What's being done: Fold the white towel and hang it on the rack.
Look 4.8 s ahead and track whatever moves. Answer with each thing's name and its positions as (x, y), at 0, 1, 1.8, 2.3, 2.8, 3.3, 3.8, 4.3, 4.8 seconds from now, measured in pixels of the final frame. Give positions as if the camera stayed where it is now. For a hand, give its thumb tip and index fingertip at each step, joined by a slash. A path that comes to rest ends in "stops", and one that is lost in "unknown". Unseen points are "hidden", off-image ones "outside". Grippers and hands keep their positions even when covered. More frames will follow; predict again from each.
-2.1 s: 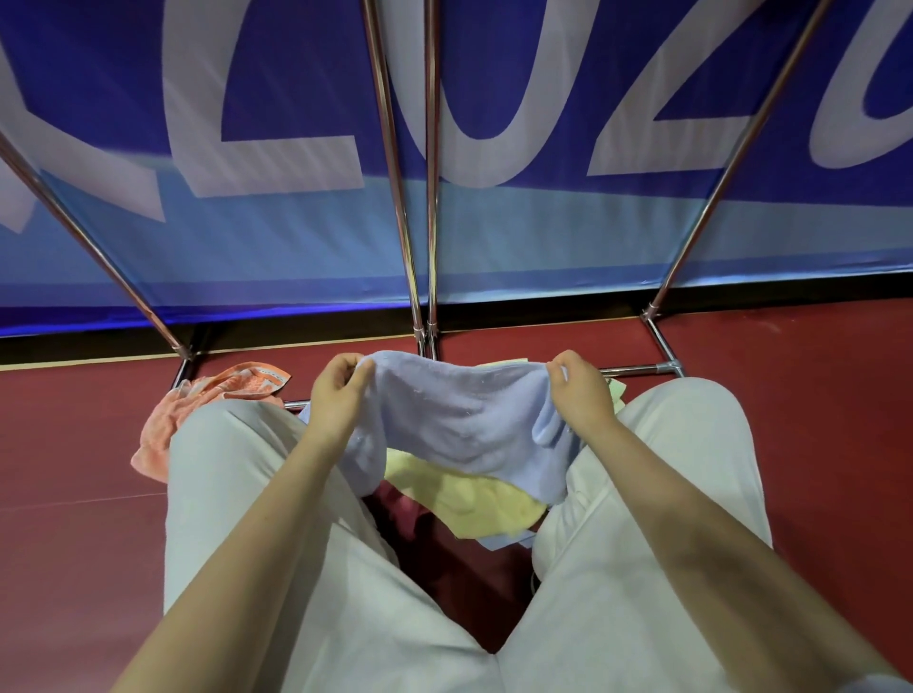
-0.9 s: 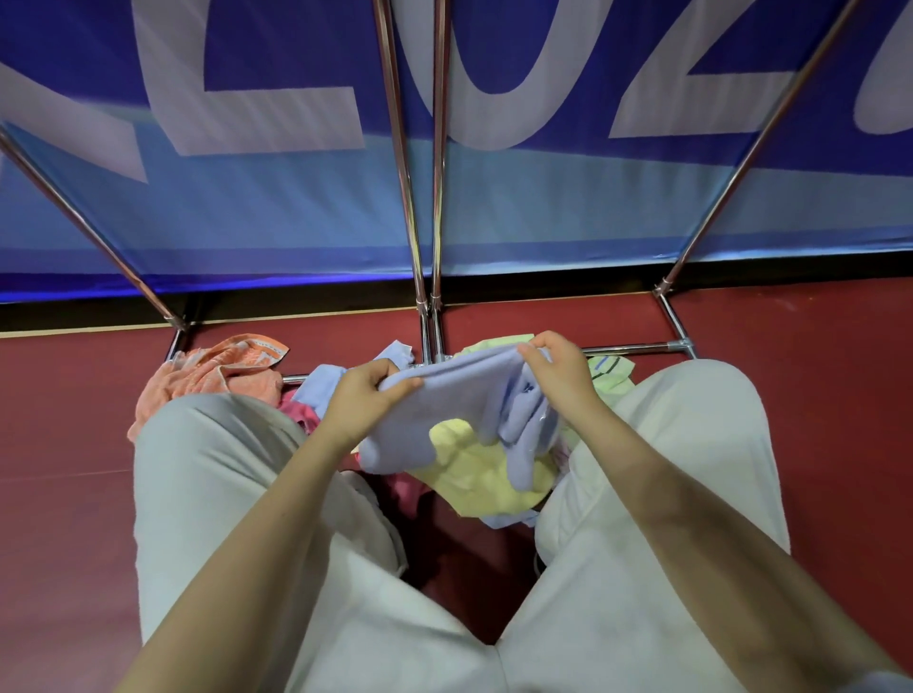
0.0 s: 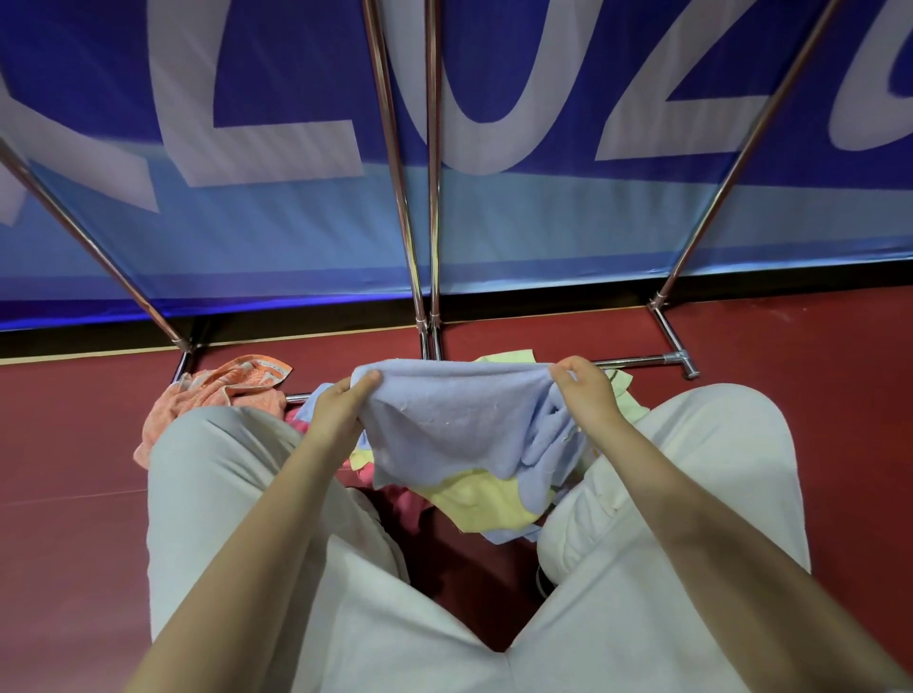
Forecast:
pale bluish-white towel: (464, 417) (472, 407) (465, 417) (469, 423) (484, 416) (459, 409) (421, 430) (406, 430) (431, 409)
left hand: (380, 373)/(386, 386) (452, 338)/(470, 353) (433, 353)/(456, 367) (443, 356)/(459, 358) (465, 358)/(483, 369) (439, 326)/(455, 340) (353, 333)/(366, 346) (286, 341)/(299, 348) (307, 348)/(323, 358)
right hand: (555, 367)/(550, 373) (492, 341)/(482, 334) (471, 350)/(466, 354) (474, 343)/(466, 345) (495, 336)/(493, 342) (461, 349)/(464, 353) (466, 418)/(482, 433) (504, 419)/(516, 397) (556, 376)/(557, 377)

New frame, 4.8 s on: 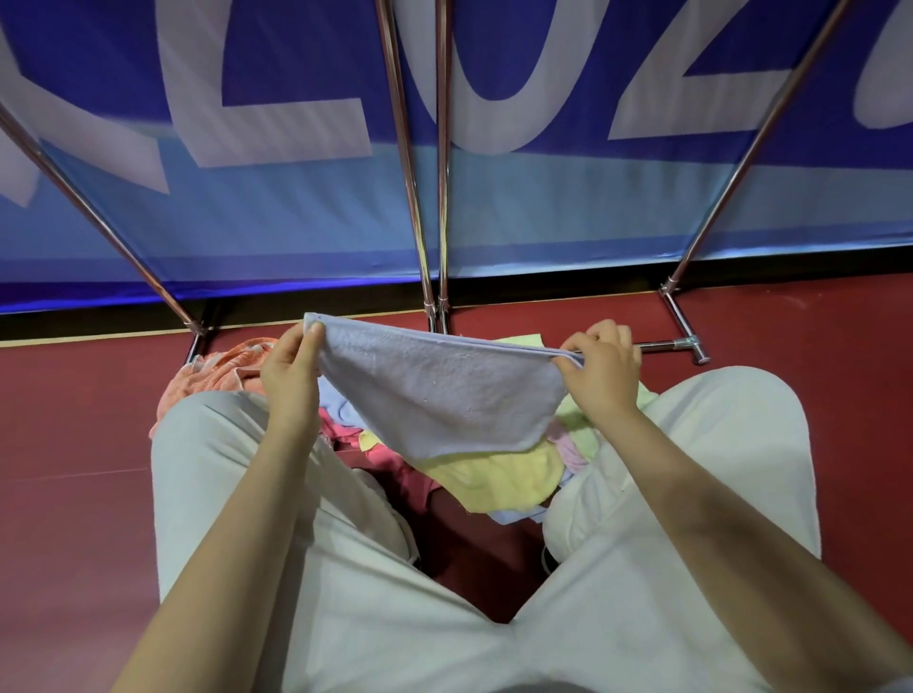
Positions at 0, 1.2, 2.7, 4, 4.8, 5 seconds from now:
pale bluish-white towel: (439, 389) (460, 405) (469, 398) (461, 390) (476, 398) (476, 397)
left hand: (317, 326)/(333, 336) (379, 328)/(393, 338) (463, 331)/(477, 339) (440, 345)/(453, 346) (414, 337)/(427, 347) (431, 334)/(449, 337)
right hand: (565, 357)/(566, 358) (514, 335)/(507, 322) (476, 328)/(479, 330) (512, 367)/(514, 368) (514, 329)/(523, 342) (502, 327)/(503, 332)

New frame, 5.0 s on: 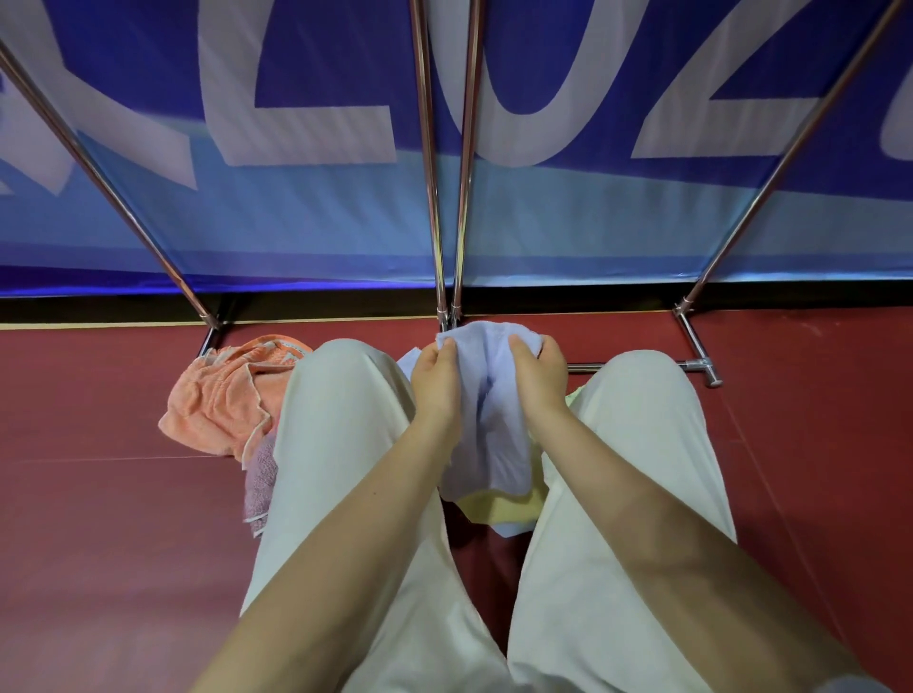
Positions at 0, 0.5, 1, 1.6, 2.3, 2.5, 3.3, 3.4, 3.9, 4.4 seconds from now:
pale bluish-white towel: (488, 407) (489, 390) (485, 383) (487, 392) (471, 384) (456, 392) (448, 358) (455, 345) (630, 100) outside
left hand: (447, 341)/(465, 345) (459, 333)/(475, 340) (465, 328)/(478, 334) (460, 316)/(477, 308) (430, 300)/(439, 289) (410, 301)/(420, 290) (402, 283)/(420, 271) (411, 265)/(429, 256) outside outside
right hand: (518, 339)/(519, 344) (498, 326)/(481, 344) (476, 329)/(492, 325) (481, 334)/(485, 326) (486, 464)/(510, 466) (488, 481)/(498, 479) (471, 403)/(477, 414) (474, 387)/(488, 405) (636, 175)/(632, 189) outside

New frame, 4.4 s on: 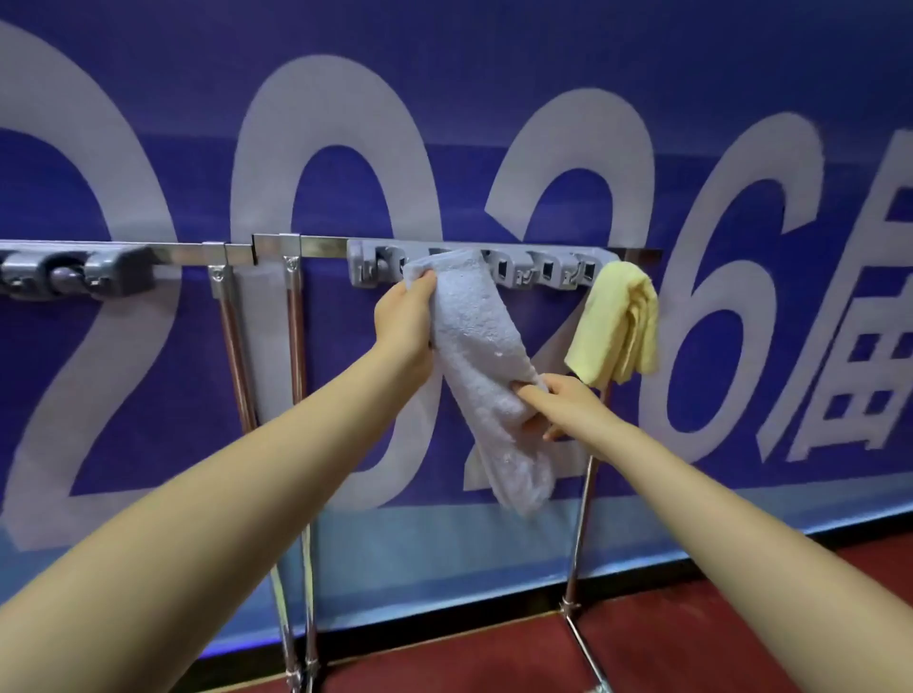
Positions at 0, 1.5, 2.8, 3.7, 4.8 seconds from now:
pale bluish-white towel: (485, 374) (569, 301) (581, 319) (569, 316) (581, 332)
left hand: (435, 277)/(441, 281) (516, 291)/(512, 255) (516, 331)/(516, 324) (544, 315)/(540, 328) (433, 425)/(455, 431)
right hand: (515, 382)/(515, 402) (591, 257)/(594, 261) (563, 253)/(568, 260) (574, 331)/(557, 333) (497, 436)/(486, 420)

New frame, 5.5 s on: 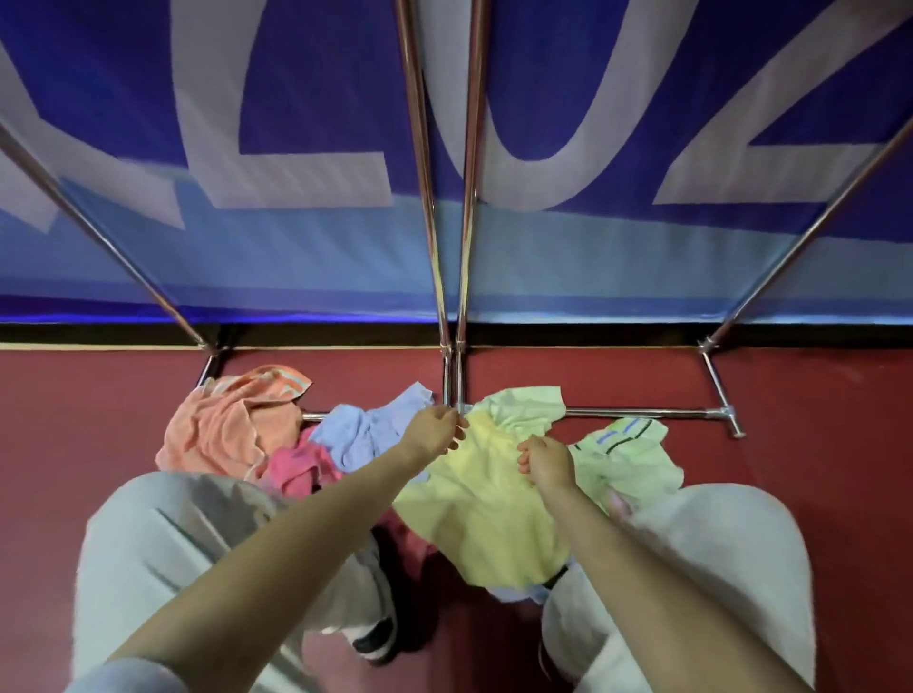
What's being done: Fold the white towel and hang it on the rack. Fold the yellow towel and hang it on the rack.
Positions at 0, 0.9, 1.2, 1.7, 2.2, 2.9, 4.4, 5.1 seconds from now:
yellow towel: (482, 507) (473, 487) (474, 489) (474, 478) (495, 497) (444, 576) (439, 552) (470, 596)
left hand: (447, 415)/(463, 431) (409, 469)/(406, 459) (401, 473)/(401, 461) (438, 397)/(444, 391) (482, 435)/(476, 452) (337, 430)/(358, 437) (388, 453)/(405, 466) (411, 480)/(422, 489)
right hand: (528, 448)/(518, 453) (509, 447)/(515, 438) (504, 441)/(513, 448) (492, 407)/(491, 415) (512, 431)/(508, 439) (537, 513)/(566, 542) (495, 511)/(530, 541) (585, 463)/(579, 488)

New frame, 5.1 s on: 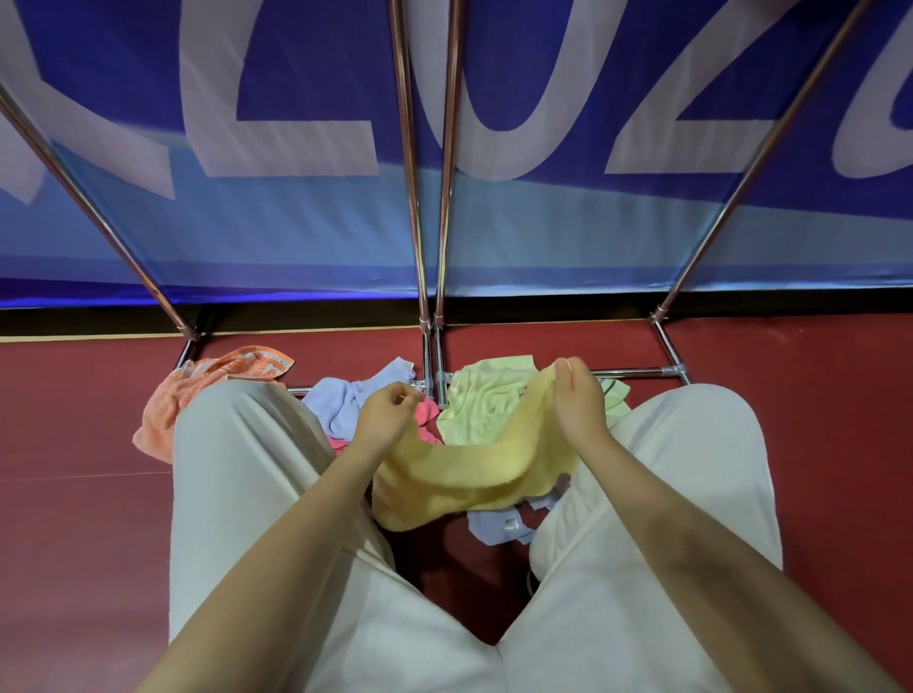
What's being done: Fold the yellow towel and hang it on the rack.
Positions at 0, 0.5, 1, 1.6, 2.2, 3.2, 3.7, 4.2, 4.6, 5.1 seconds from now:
yellow towel: (471, 469) (496, 465) (513, 458) (469, 457) (470, 451) (477, 420) (477, 454) (487, 430) (477, 423) (472, 426)
left hand: (410, 395)/(420, 401) (420, 443)/(416, 433) (381, 419)/(384, 430) (433, 372)/(445, 383) (448, 397)/(434, 417) (399, 362)/(415, 367) (419, 368)/(428, 386) (462, 350)/(481, 358) (457, 358)/(466, 378) (439, 361)/(452, 368)
right hand: (562, 363)/(558, 385) (630, 348)/(614, 358) (671, 376)/(653, 384) (507, 398)/(495, 389) (518, 378)/(511, 387) (567, 383)/(556, 385) (560, 385)/(543, 382) (494, 357)/(484, 349) (478, 370)/(482, 371) (475, 360)/(475, 361)

